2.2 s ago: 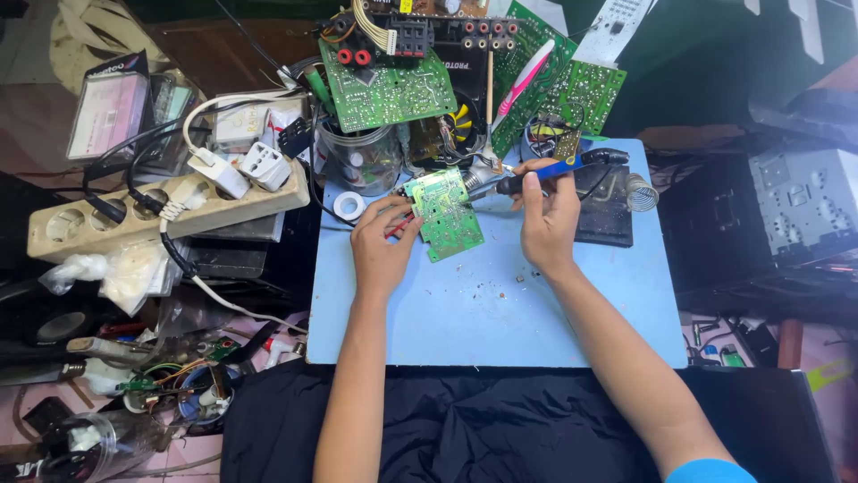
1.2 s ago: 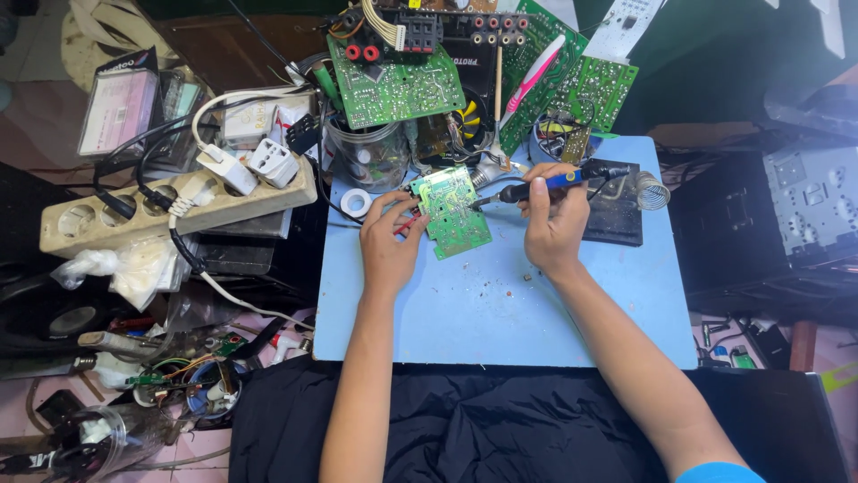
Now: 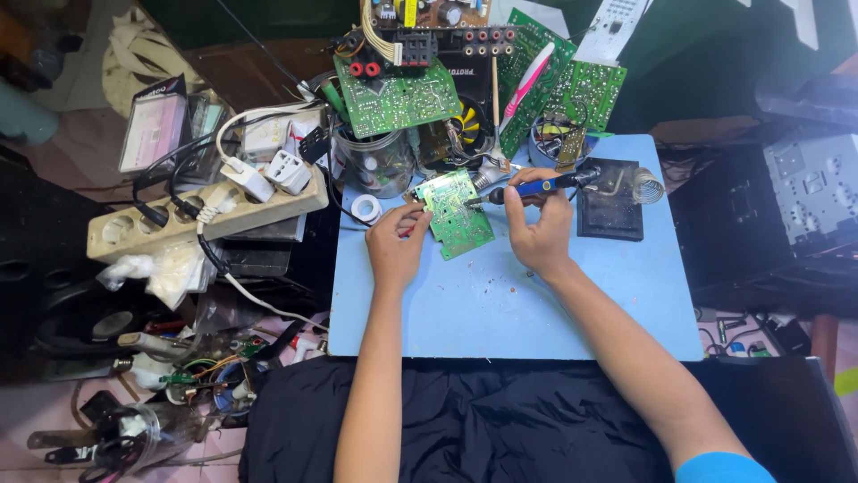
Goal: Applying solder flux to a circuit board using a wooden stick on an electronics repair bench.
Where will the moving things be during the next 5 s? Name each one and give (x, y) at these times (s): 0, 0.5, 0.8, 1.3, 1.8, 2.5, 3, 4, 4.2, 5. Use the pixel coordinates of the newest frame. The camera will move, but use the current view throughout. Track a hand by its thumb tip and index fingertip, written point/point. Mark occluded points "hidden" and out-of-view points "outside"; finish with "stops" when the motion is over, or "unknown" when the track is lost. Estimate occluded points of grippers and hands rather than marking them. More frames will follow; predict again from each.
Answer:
blue soldering iron: (532, 188) (527, 196) (519, 201) (517, 201) (515, 205) (511, 205) (514, 204) (520, 200) (522, 201) (534, 204)
right hand: (509, 186)/(524, 183) (501, 193)/(514, 192) (490, 199)/(503, 198) (494, 198)/(505, 197) (489, 203)/(503, 199) (487, 200)/(501, 198) (491, 200)/(503, 198) (501, 196)/(512, 195) (503, 195)/(514, 194) (512, 199)/(525, 198)

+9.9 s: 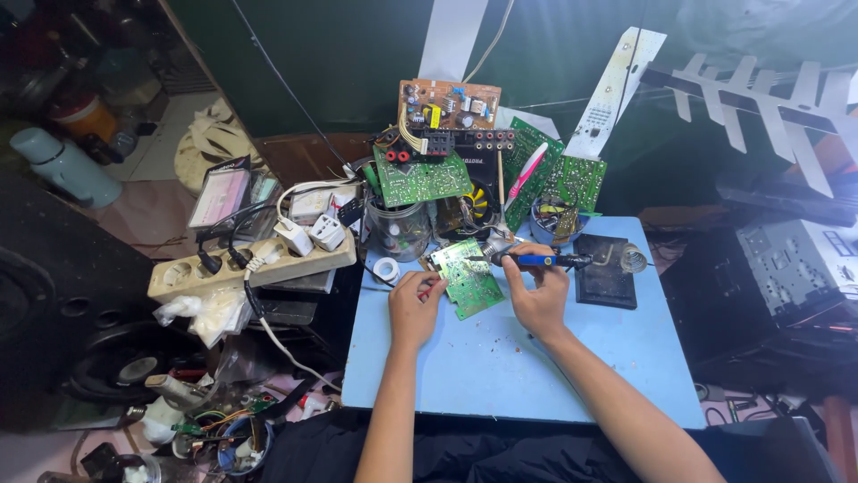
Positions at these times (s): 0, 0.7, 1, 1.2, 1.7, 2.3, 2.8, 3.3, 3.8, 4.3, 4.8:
right hand: (505, 258)/(518, 257) (507, 257)/(519, 255) (508, 256)/(520, 254) (509, 257)/(518, 255) (503, 259)/(511, 258) (500, 260)/(507, 259) (505, 260)/(510, 259) (505, 260)/(512, 259) (508, 258)/(516, 259) (503, 256)/(519, 249) (526, 246)/(536, 246)

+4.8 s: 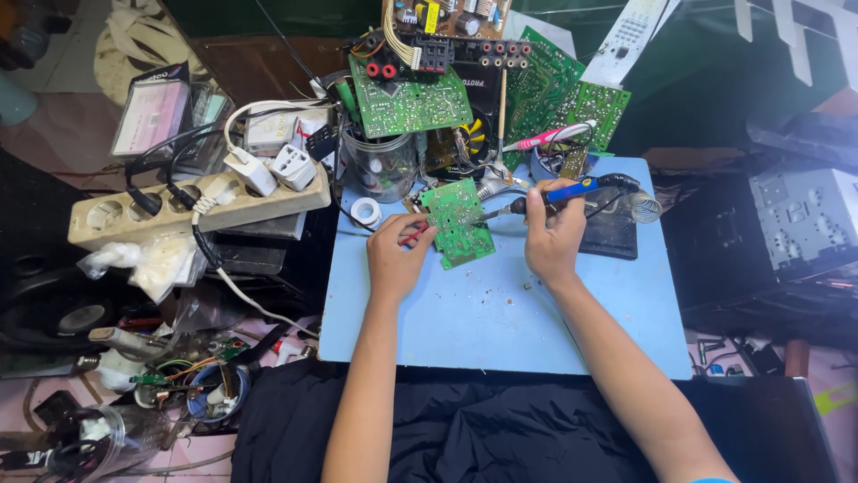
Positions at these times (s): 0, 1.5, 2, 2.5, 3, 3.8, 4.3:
blue soldering iron: (552, 196) (635, 175) (651, 167) (657, 209) (659, 230) (651, 214) (651, 214)
right hand: (534, 189)/(546, 190) (645, 205)/(632, 191) (648, 201)/(635, 187) (641, 221)/(633, 214) (643, 225)/(642, 207) (657, 241)/(675, 232) (513, 157)/(522, 131)

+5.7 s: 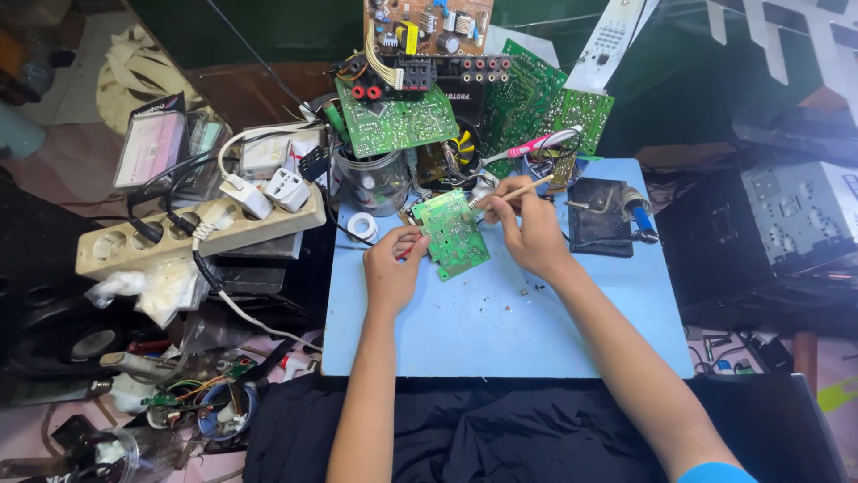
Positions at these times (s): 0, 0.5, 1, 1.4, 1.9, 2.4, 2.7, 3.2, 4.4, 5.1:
wooden-handled brush: (512, 195) (510, 209) (504, 218) (501, 220) (531, 203) (526, 209) (517, 211) (512, 218) (514, 222) (523, 222)
right hand: (493, 197)/(497, 198) (494, 212)/(491, 213) (487, 219)/(484, 223) (485, 222)/(482, 226) (517, 199)/(510, 204) (509, 205)/(503, 209) (497, 212)/(496, 208) (486, 222)/(490, 217) (489, 217)/(489, 216) (494, 214)/(498, 208)

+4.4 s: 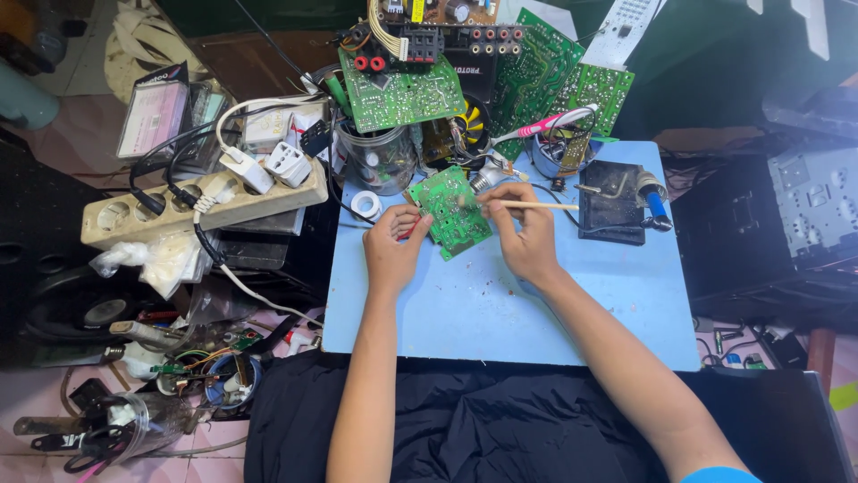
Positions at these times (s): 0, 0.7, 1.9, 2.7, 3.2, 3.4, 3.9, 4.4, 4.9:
wooden-handled brush: (520, 204) (530, 205) (508, 226) (502, 215) (531, 194) (532, 193) (498, 216) (514, 210) (511, 195)
right hand: (494, 199)/(494, 197) (500, 195)/(504, 189) (479, 220)/(476, 230) (475, 212)/(479, 206) (503, 188)/(506, 194) (504, 188)/(508, 190) (507, 215)/(485, 204) (498, 206)/(483, 209) (509, 183)/(492, 200)

